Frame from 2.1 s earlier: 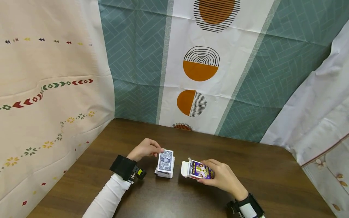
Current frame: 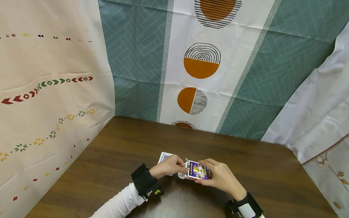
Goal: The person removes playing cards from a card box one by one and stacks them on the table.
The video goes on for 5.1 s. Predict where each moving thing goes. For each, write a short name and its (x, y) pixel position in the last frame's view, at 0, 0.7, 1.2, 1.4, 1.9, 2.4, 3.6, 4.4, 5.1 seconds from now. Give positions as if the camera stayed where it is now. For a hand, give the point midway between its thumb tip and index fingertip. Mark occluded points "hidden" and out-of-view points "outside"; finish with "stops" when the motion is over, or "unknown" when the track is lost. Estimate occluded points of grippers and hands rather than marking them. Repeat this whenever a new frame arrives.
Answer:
blue-backed playing card: hidden (184, 163) (176, 155) (170, 153) (163, 158) (166, 161) (165, 155) stops
left hand: (185, 173) (174, 165) (166, 151) (163, 147) (161, 149) (160, 153) (186, 170) (187, 171) (180, 161)

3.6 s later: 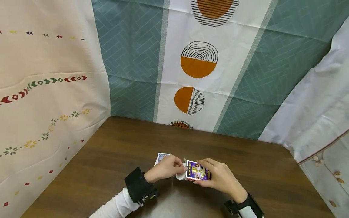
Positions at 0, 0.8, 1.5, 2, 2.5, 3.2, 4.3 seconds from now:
blue-backed playing card: hidden hidden (181, 157) (183, 155) (183, 154) (171, 154) (163, 160)
left hand: (183, 172) (184, 172) (177, 162) (182, 164) (179, 159) (166, 151) (158, 152)

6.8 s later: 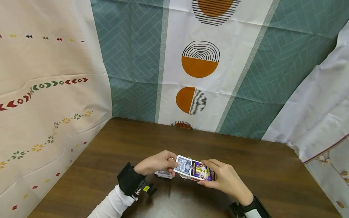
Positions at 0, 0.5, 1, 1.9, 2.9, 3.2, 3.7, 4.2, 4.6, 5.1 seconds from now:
blue-backed playing card: (184, 166) (179, 163) (172, 161) (159, 165) (160, 167) (160, 167) (160, 163) stops
left hand: (177, 167) (171, 161) (165, 157) (158, 154) (158, 158) (159, 157) (158, 154) (183, 175) stops

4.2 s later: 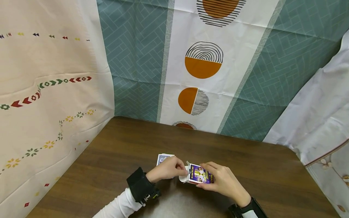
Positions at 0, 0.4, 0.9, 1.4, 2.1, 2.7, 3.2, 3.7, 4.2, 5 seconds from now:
blue-backed playing card: hidden hidden (189, 173) (191, 170) (186, 167) (177, 158) (167, 161) (166, 162) (164, 163) (161, 163)
left hand: (184, 174) (186, 176) (186, 174) (188, 176) (179, 169) (167, 155) (163, 151) (160, 153) (158, 155) (182, 173)

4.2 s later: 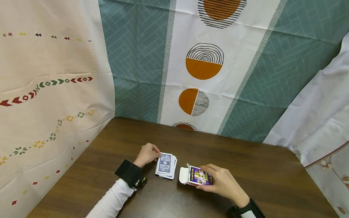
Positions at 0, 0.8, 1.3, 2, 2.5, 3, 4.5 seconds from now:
blue-backed playing card: hidden hidden hidden (187, 170) (182, 167) (174, 168) (163, 163)
left hand: (159, 155) (183, 173) (184, 175) (181, 169) (175, 163) (170, 157) (157, 155)

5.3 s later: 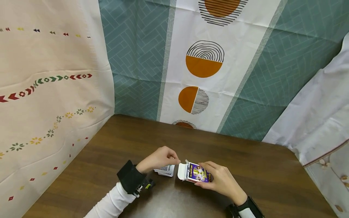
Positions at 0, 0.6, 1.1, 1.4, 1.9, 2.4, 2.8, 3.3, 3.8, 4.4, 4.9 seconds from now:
blue-backed playing card: hidden hidden (188, 169) (187, 168) (183, 164) (177, 161) (174, 161) (162, 160) (161, 160) (161, 161) (166, 161)
left hand: (176, 163) (185, 175) (186, 175) (184, 172) (175, 165) (168, 156) (166, 154) (159, 150) (157, 150) (156, 153) (162, 151)

